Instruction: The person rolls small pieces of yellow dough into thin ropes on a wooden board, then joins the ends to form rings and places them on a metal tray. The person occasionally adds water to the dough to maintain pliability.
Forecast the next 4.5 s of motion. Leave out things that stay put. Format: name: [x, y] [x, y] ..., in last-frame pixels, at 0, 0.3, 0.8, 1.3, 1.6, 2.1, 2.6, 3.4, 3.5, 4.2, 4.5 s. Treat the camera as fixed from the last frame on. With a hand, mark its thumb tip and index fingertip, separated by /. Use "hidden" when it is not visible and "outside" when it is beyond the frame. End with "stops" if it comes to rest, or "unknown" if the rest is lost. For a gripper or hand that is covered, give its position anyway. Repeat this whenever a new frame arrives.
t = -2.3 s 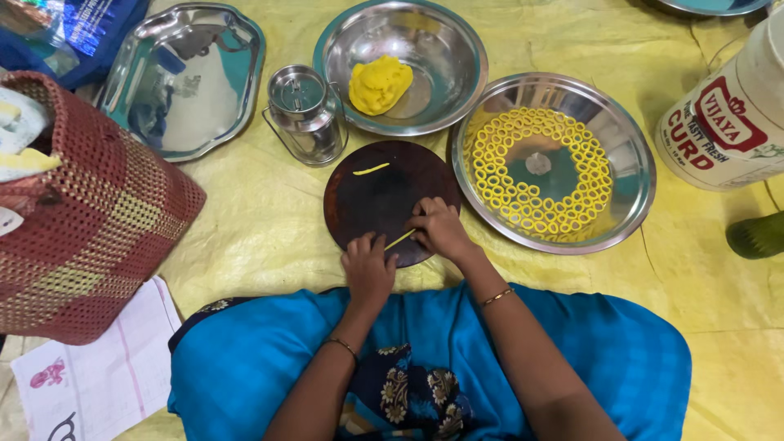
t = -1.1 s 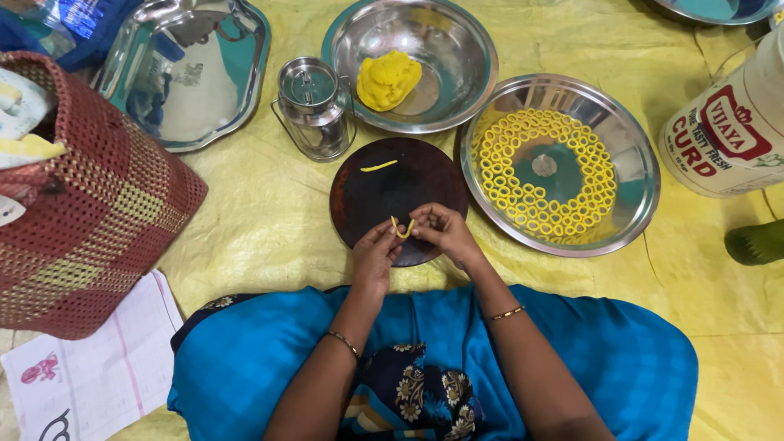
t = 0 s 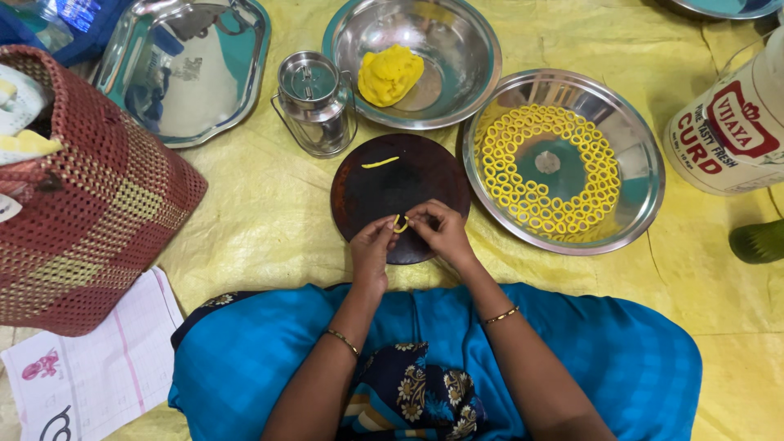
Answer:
yellow dough rope / ring: [401, 225] [400, 226] [399, 228] [401, 229] [401, 231] [401, 234] [397, 233] [390, 225] [384, 221] [383, 211] [381, 223]
left hand: [393, 224]/[395, 218] [393, 224]/[394, 217] [394, 223]/[396, 219] [396, 226]/[397, 224] [393, 223]/[398, 223] [398, 232]/[395, 232] [396, 230]/[399, 231] [384, 223]/[389, 226] [377, 218]/[382, 218] [373, 213]/[382, 212] [374, 211]/[390, 209]

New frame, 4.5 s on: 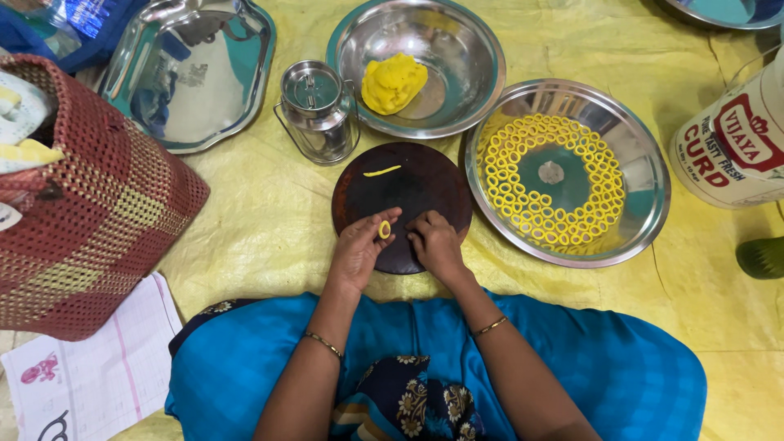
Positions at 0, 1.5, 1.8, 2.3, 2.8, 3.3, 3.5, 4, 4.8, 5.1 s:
left hand: [377, 216]/[392, 215] [383, 222]/[388, 220] [383, 221]/[389, 224] [385, 222]/[392, 231] [389, 226]/[391, 241] [390, 229]/[396, 227] [391, 230]/[395, 226] [384, 223]/[389, 230] [378, 231]/[391, 228] [383, 235]/[395, 234]
right hand: [410, 236]/[410, 228] [411, 237]/[409, 228] [410, 236]/[410, 227] [411, 236]/[412, 227] [412, 236]/[409, 227] [412, 238]/[411, 227] [410, 241]/[408, 231] [413, 247]/[409, 235] [416, 264]/[415, 253] [418, 270]/[416, 259]

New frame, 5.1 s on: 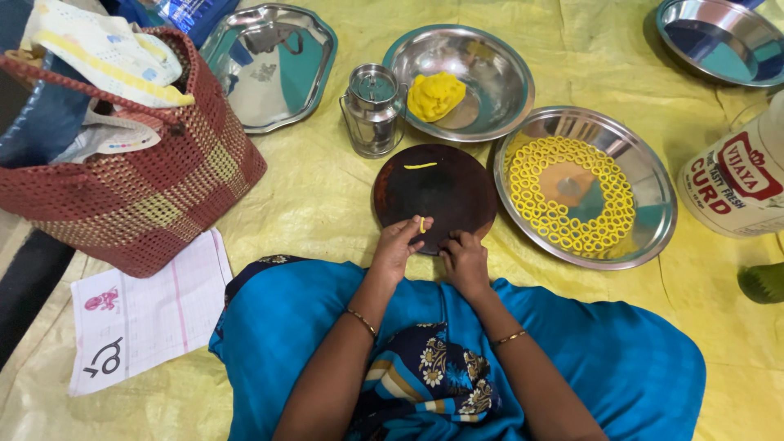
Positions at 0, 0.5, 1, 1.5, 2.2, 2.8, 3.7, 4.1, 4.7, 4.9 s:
yellow dough rope / ring: [423, 225] [414, 220] [360, 196] [407, 208] [444, 227] [442, 238] [452, 234] [493, 208] [584, 210] [582, 212]
left hand: [417, 218]/[426, 221] [407, 213]/[417, 216] [367, 196]/[365, 196] [400, 205]/[407, 206] [453, 240]/[442, 228] [447, 245]/[442, 239] [455, 245]/[456, 227] [451, 245]/[454, 229] [441, 228]/[441, 219] [437, 224]/[439, 218]
right hand: [443, 255]/[442, 246] [441, 267]/[440, 249] [438, 267]/[438, 250] [437, 262]/[438, 250] [464, 223]/[451, 221] [458, 228]/[439, 232] [456, 235]/[454, 230] [500, 207]/[503, 202] [584, 210]/[586, 202] [582, 214]/[583, 207]

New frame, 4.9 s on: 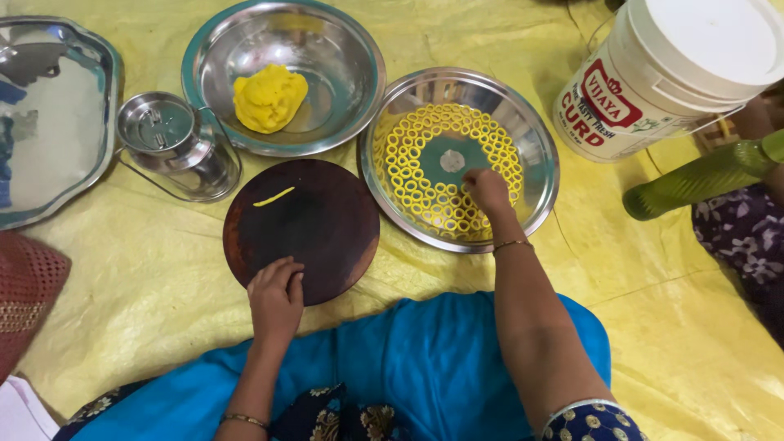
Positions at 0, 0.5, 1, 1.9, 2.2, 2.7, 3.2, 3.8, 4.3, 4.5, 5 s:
yellow dough rope / ring: [466, 186] [466, 190] [462, 188] [457, 205] stops
yellow dough rope: [274, 197] [274, 197] [274, 197] [280, 201] [277, 201] [315, 235] [307, 232] [301, 246] [303, 246] [303, 249] [307, 287]
left hand: [298, 275]/[299, 267] [301, 273]/[302, 264] [298, 272]/[300, 263] [272, 268]/[268, 261] [277, 267]/[276, 260] [277, 267]/[277, 261] [292, 255]/[286, 233] [281, 262]/[264, 234] [322, 209]/[289, 177] [327, 225]/[299, 188] [342, 304]/[320, 255]
right hand: [467, 187]/[465, 179] [466, 186]/[463, 181] [473, 189]/[459, 182] [295, 196]/[289, 181] [285, 192]/[285, 188] [325, 237]/[327, 230] [350, 256]/[349, 247] [347, 252]/[350, 244] [354, 245]/[352, 240] stops

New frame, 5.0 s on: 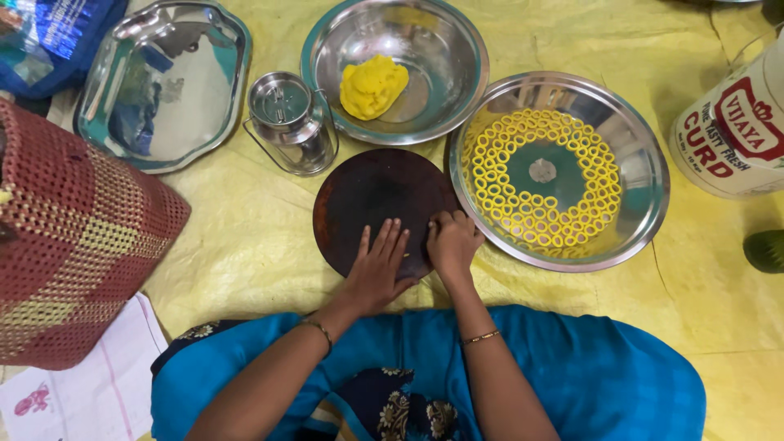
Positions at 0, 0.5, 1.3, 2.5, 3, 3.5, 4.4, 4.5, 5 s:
yellow dough rope: [387, 256] [387, 234] [385, 257] [388, 252] [388, 248] [382, 223] [385, 249] [385, 249] [381, 225]
left hand: [417, 279]/[404, 229] [423, 225]/[395, 187] [432, 281]/[416, 233] [439, 279]/[429, 229] [415, 245]/[390, 206] [404, 195]/[383, 160] [420, 306]/[383, 262] [419, 306]/[381, 262] [409, 249]/[378, 208]
right hand: [433, 226]/[434, 221] [433, 223]/[434, 220] [441, 217]/[441, 215] [459, 207]/[457, 203] [450, 207]/[448, 203] [440, 203]/[438, 199] [448, 204]/[443, 202] stops

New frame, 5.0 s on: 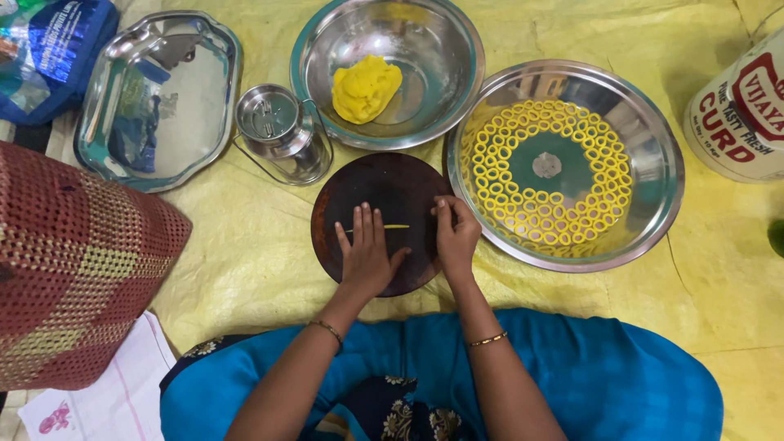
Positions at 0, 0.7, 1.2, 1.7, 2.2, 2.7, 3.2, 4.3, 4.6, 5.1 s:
yellow dough rope: [377, 228] [382, 260] [376, 235] [379, 257] [377, 246] [377, 259] [375, 240] [372, 242] [372, 259] [370, 229]
left hand: [407, 250]/[373, 210] [415, 318]/[378, 271] [401, 261]/[365, 220] [402, 323]/[369, 271] [399, 280]/[366, 234] [410, 304]/[375, 258] [413, 262]/[382, 220] [435, 271]/[402, 229] [444, 309]/[411, 261] [431, 213]/[397, 174]
right hand: [443, 202]/[437, 200] [440, 202]/[436, 200] [437, 203]/[434, 201] [434, 203]/[433, 200] [433, 204]/[432, 202] [433, 205]/[432, 203] [431, 205]/[430, 204] [445, 198]/[445, 192] [445, 199]/[459, 184] [451, 198]/[467, 182]

